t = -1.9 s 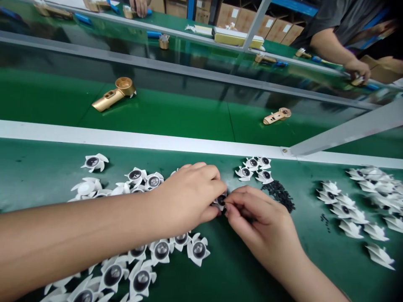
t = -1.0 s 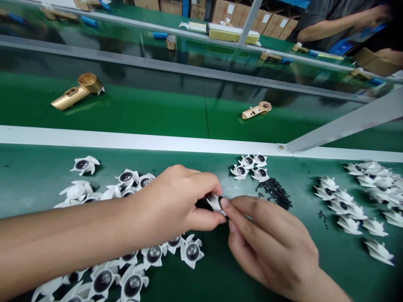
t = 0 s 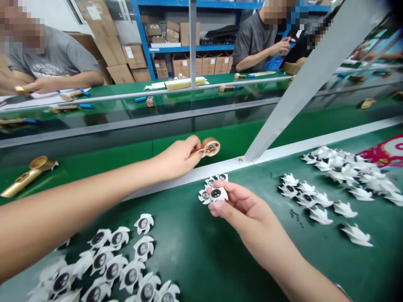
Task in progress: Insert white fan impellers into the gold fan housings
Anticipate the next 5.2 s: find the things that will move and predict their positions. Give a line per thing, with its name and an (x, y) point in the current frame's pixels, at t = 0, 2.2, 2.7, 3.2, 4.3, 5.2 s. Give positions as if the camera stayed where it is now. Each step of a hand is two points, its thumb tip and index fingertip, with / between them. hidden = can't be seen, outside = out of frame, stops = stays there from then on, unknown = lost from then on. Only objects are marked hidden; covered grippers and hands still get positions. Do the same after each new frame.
white fan impeller: (217, 195) hidden (128, 168) (128, 168) (128, 168) hidden
gold fan housing: (208, 148) (110, 171) (110, 171) (110, 171) (110, 171) hidden
white fan impeller: hidden hidden (215, 250) (215, 250) (214, 241) (208, 209)
pile of white fan impellers: (110, 268) outside outside stops
left hand: (204, 153)/(200, 154) outside unknown
right hand: (212, 204)/(214, 187) outside/(159, 269) (256, 260)/(255, 245) (252, 234)/(245, 229) (219, 241)/(215, 242) (224, 224)/(217, 208)

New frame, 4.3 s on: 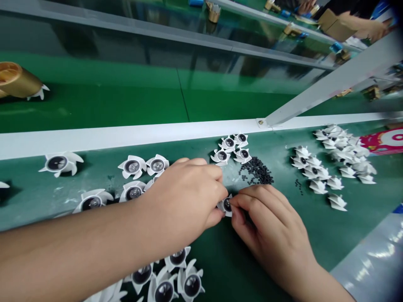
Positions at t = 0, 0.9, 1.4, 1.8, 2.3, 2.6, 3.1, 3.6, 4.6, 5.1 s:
white fan impeller: (227, 204) (226, 172) stops
white fan impeller: hidden (203, 199) (213, 187) (213, 189) (209, 188) (213, 188) (210, 153) (203, 149) stops
white fan impeller: hidden (193, 225) (193, 225) (193, 225) (193, 225) (193, 225) (193, 225) (209, 208) (206, 207) (206, 200)
left hand: (220, 209)/(219, 205) (209, 204)/(203, 177) (217, 194)/(219, 185) (212, 197)/(217, 188) (205, 195)/(205, 188) (206, 194)/(205, 187) (199, 215)/(184, 182) (212, 217)/(217, 202) (202, 211)/(203, 202) (205, 208)/(208, 190)
right hand: (235, 205)/(232, 207) (246, 189)/(239, 172) (259, 199)/(255, 195) (240, 194)/(237, 196) (221, 190)/(219, 195) (224, 209)/(213, 202) (221, 178)/(210, 158) (259, 197)/(252, 192) (215, 208)/(213, 214) (232, 206)/(241, 175)

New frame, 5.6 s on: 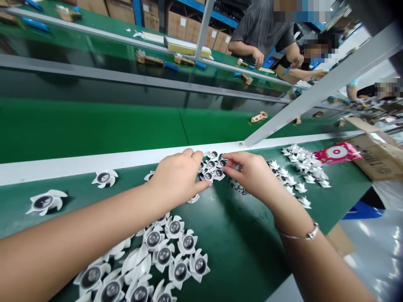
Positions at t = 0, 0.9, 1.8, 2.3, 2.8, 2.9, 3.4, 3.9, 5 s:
white fan impeller: hidden (181, 201) (186, 195) (184, 194) (189, 184) (192, 176) stops
left hand: (209, 181)/(201, 159) (197, 211)/(190, 194) (186, 208)/(193, 188) (184, 208)/(188, 190) (175, 201)/(177, 186) (173, 202)/(171, 194) (173, 203)/(169, 191) (167, 203)/(170, 191) (167, 202)/(172, 190)
right hand: (225, 167)/(222, 158) (244, 191)/(240, 197) (192, 197)/(188, 203) (190, 200)/(186, 204) (200, 201)/(187, 187) (213, 187)/(203, 171) (242, 191)/(238, 189) (241, 186)/(239, 188) (186, 206)/(174, 206)

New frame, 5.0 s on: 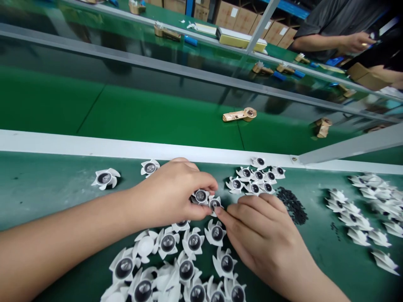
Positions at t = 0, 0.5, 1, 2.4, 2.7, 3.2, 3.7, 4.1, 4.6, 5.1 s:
white fan impeller: (215, 205) (193, 202) (219, 176) (211, 182) (211, 184) (208, 186) (204, 189) (207, 208) (218, 187) (172, 117)
gold fan housing: (240, 115) (240, 115) (240, 110) (253, 178) (246, 181) (236, 184) (234, 183) (240, 202) (242, 186) (175, 109)
left hand: (208, 207)/(214, 195) (193, 207)/(199, 194) (239, 119)/(234, 111) (234, 180)/(244, 184) (227, 185)/(239, 189) (222, 188)/(231, 190) (230, 194)/(242, 187) (243, 224)/(245, 220) (262, 208)/(247, 199) (193, 126)/(181, 105)
right hand: (231, 220)/(218, 216) (215, 216)/(211, 204) (274, 202)/(273, 177) (284, 209)/(268, 160) (279, 215)/(262, 163) (275, 218)/(253, 171) (287, 238)/(289, 171) (287, 267)/(314, 197) (302, 229)/(303, 172) (301, 222)/(290, 217)

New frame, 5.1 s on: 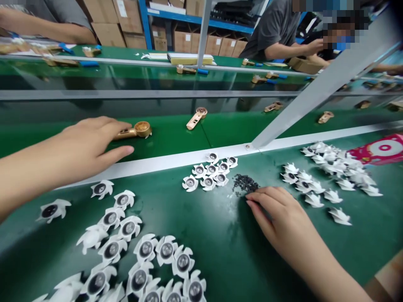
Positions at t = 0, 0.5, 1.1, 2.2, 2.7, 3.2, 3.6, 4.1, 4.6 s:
gold fan housing: (134, 131) outside stops
white fan impeller: (124, 200) (124, 202) (149, 199) (152, 196) (177, 196) (194, 174) (189, 184) (190, 189) (190, 191)
gold fan housing: (196, 118) (196, 118) (196, 118) (196, 118) (196, 118) (138, 123) (185, 166) (189, 178) (187, 179)
left hand: (133, 143)/(128, 128) (110, 206)/(128, 198) (136, 207)/(145, 187) (137, 213)/(104, 188) (177, 198)/(178, 181) (139, 123)/(134, 120) (158, 172)/(165, 177) (151, 187)/(170, 165) (154, 189)/(170, 166)
right hand: (250, 204)/(245, 201) (241, 199)/(248, 208) (151, 197)/(147, 207) (138, 201)/(141, 180) (160, 214)/(168, 184) (181, 185)/(197, 165) (168, 199)/(193, 180) (167, 199)/(199, 186) (175, 193)/(196, 168)

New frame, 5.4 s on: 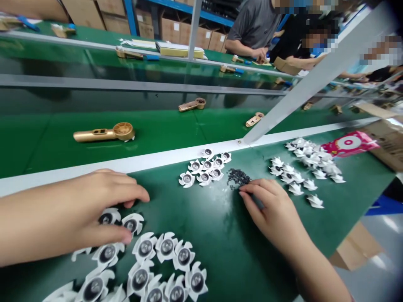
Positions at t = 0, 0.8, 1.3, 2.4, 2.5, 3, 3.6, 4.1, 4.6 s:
white fan impeller: (132, 224) (165, 206) (167, 211) (206, 169) (206, 170) (197, 179) (202, 186) (143, 122) (125, 127)
gold fan housing: (192, 104) (192, 104) (192, 104) (157, 102) (168, 108) (186, 165) (189, 172) (131, 115) (105, 119)
white fan impeller: hidden (85, 196) (85, 196) (85, 196) (85, 196) (85, 196) (85, 196) (85, 196) (105, 197)
right hand: (244, 193)/(240, 192) (169, 210)/(159, 219) (169, 211)/(153, 218) (209, 167)/(204, 164) (210, 168)/(204, 167) (201, 177)/(196, 177) (203, 180)/(202, 179) (228, 169)/(226, 157) (244, 193)/(239, 190)

